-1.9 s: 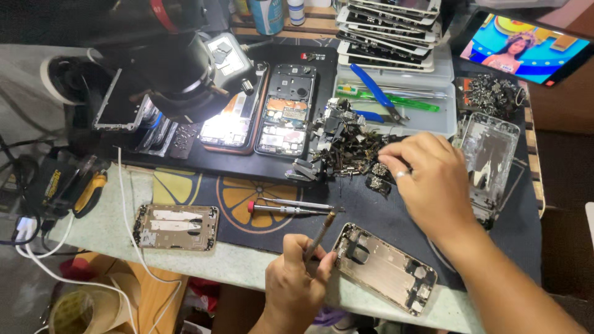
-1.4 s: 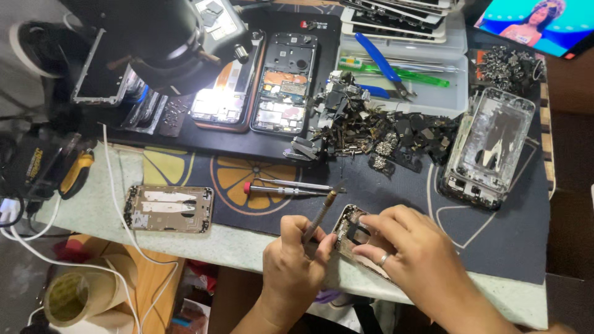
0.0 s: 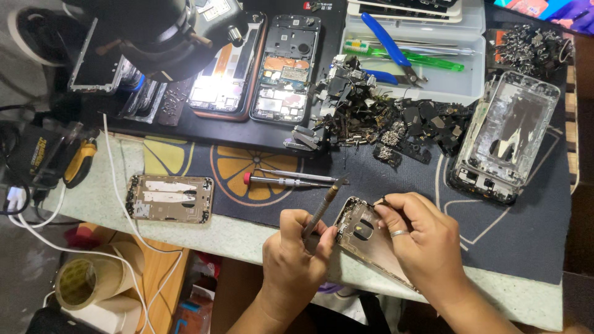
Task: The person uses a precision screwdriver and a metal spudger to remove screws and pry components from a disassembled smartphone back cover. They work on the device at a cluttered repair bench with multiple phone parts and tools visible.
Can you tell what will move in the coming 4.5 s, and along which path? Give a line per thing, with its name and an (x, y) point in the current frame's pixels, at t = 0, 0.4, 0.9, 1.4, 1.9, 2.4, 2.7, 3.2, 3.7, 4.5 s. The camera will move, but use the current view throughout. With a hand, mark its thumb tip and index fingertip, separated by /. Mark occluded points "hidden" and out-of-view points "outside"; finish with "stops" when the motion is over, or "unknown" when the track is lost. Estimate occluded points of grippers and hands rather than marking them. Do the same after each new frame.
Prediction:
gold phone back cover: (376, 244) (377, 244) (378, 244) (379, 243) (380, 247) (380, 249) (379, 248) (372, 254) stops
metal craft knife / pry tool: (321, 210) (321, 211) (320, 211) (320, 210) (318, 210) (319, 213) (319, 215) (328, 224) (324, 237) (325, 236)
left hand: (332, 228)/(312, 224) (333, 228)/(311, 225) (332, 227)/(310, 224) (332, 228)/(312, 225) (331, 229)/(310, 226) (332, 230)/(310, 229) (332, 231)/(310, 229) (311, 247)/(315, 224) (307, 269)/(317, 244) (310, 262)/(317, 240)
right hand: (380, 208)/(384, 203) (385, 206)/(387, 205) (388, 204)/(388, 203) (389, 196)/(385, 197) (381, 197)/(384, 186) (372, 220)/(386, 191) (374, 212)/(379, 192) (376, 216)/(371, 204) (375, 224)/(373, 207) (374, 223)/(372, 206)

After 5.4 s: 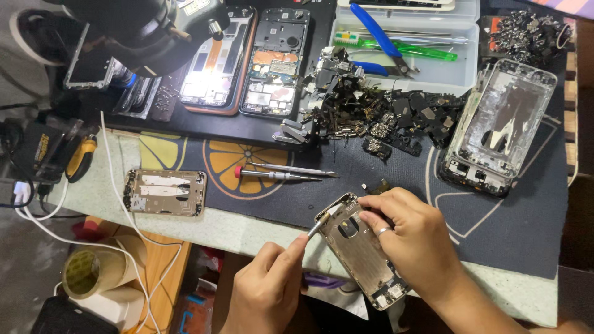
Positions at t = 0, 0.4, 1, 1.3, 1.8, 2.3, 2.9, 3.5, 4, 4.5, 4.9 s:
gold phone back cover: (363, 250) (363, 252) (362, 253) (362, 254) (365, 251) (360, 241) (382, 237) (386, 237) (382, 241) (384, 233) (384, 235)
metal craft knife / pry tool: (316, 228) (317, 228) (313, 228) (316, 227) (314, 228) (293, 225) (327, 202) stops
left hand: (297, 254)/(304, 234) (299, 253)/(304, 233) (298, 247)/(301, 232) (298, 253)/(301, 236) (298, 254)/(302, 236) (304, 248)/(289, 230) (323, 232)/(324, 225) (323, 229)/(324, 224) (328, 228)/(327, 223) (326, 225)/(324, 217) (321, 226)/(321, 221)
right hand: (365, 215)/(363, 200) (365, 217)/(362, 200) (363, 217)/(362, 201) (364, 218)/(361, 202) (371, 218)/(357, 201) (365, 222)/(351, 201) (347, 216)/(350, 211) (347, 216)/(354, 219) (375, 185)/(378, 185) (359, 117)/(368, 112) (413, 170)/(425, 162)

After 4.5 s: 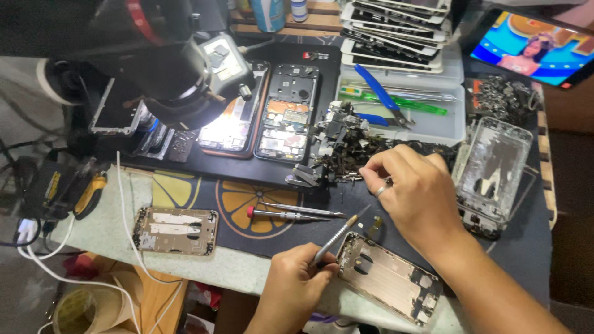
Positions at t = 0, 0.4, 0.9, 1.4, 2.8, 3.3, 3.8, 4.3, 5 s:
gold phone back cover: (388, 278) (388, 280) (377, 290) (384, 297) (387, 303) (382, 301) (385, 302) (371, 290) (363, 290)
metal craft knife / pry tool: (335, 239) (333, 240) (328, 250) (389, 258) (348, 275) (352, 275) (340, 269) (313, 261) (300, 223)
left hand: (333, 269)/(331, 262) (328, 271)/(328, 265) (338, 269)/(312, 281) (367, 254)/(356, 256) (347, 284)/(331, 283) (341, 278)/(338, 276) (341, 276)/(317, 281) (328, 273)/(314, 268) (283, 216)/(274, 210)
right hand: (365, 173)/(373, 168) (412, 220)/(422, 213) (396, 328)/(394, 289) outside/(394, 285) outside/(401, 293) outside/(398, 293) outside/(401, 293) (363, 327)/(367, 262) (349, 325)/(353, 265)

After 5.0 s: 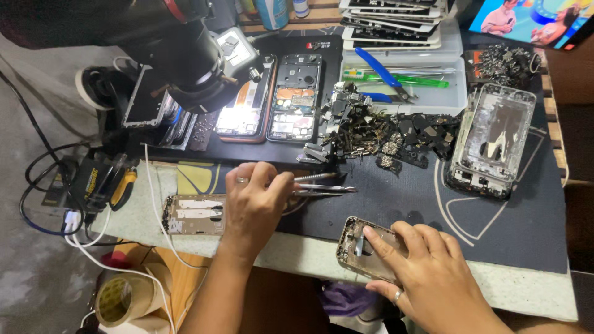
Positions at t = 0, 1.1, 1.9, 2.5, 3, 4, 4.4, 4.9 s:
red-capped precision screwdriver: (303, 193) (321, 194) (343, 268) (356, 273) (357, 273) (361, 267) (362, 264) (362, 260)
left hand: (296, 187)/(288, 181) (307, 203)/(306, 194) (347, 282)/(337, 282) (358, 291)/(364, 257) (354, 291)/(362, 259) (360, 296)/(359, 253) (353, 292)/(360, 279) (366, 281)/(360, 290)
right hand: (370, 287)/(369, 230) (395, 270)/(376, 234) (398, 278)/(379, 235) (401, 281)/(379, 238) (402, 281)/(380, 238) (398, 276)/(380, 232) stops

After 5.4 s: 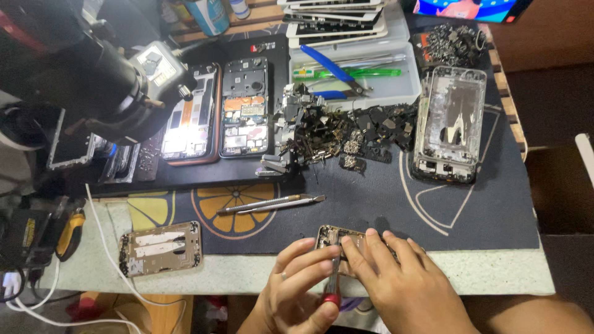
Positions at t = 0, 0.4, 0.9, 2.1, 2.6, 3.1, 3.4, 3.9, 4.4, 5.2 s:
gold phone back cover: (358, 251) (358, 252) (359, 252) (360, 249) (361, 253) (363, 254) (359, 254) (351, 251) (341, 246) (341, 248)
red-capped precision screwdriver: (334, 273) (332, 265) (330, 265) (342, 105) (343, 106) (339, 104) (317, 113) (290, 270) (299, 269) (313, 263)
left hand: (330, 309)/(331, 308) (337, 281)/(331, 297) (332, 292)/(327, 292) (367, 135)/(377, 92) (364, 142)/(370, 88) (354, 138)/(361, 84) (334, 123)/(346, 84) (303, 262)/(261, 273) (314, 262)/(287, 274) (325, 256)/(310, 269)
right hand: (370, 275)/(348, 234) (369, 276)/(349, 232) (372, 273)/(349, 233) (362, 273)/(352, 237) (361, 271)/(359, 239) (365, 268)/(358, 241) (374, 271)/(364, 240) (374, 285)/(360, 244) (375, 285)/(356, 235) (376, 281)/(357, 233)

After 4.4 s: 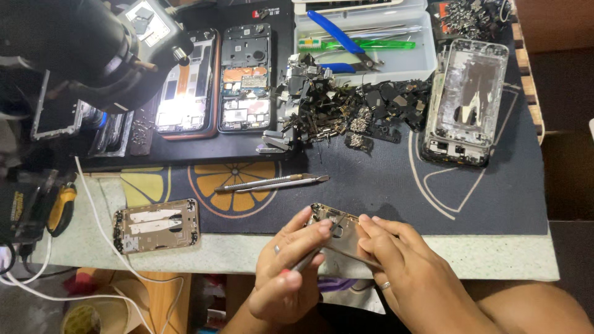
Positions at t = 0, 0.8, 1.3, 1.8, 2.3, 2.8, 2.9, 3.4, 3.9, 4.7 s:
red-capped precision screwdriver: (305, 259) (319, 252) (320, 253) (327, 266) (328, 268) (330, 264) (331, 268) (329, 257) (330, 252) (332, 250)
left hand: (320, 251)/(293, 264) (332, 244)/(317, 259) (331, 245)/(319, 260) (343, 264)/(333, 280) (339, 286)/(337, 278) (332, 295)/(340, 267) (328, 298)/(335, 262) (333, 284)/(335, 285) (337, 267)/(336, 285) (338, 257)/(329, 287)

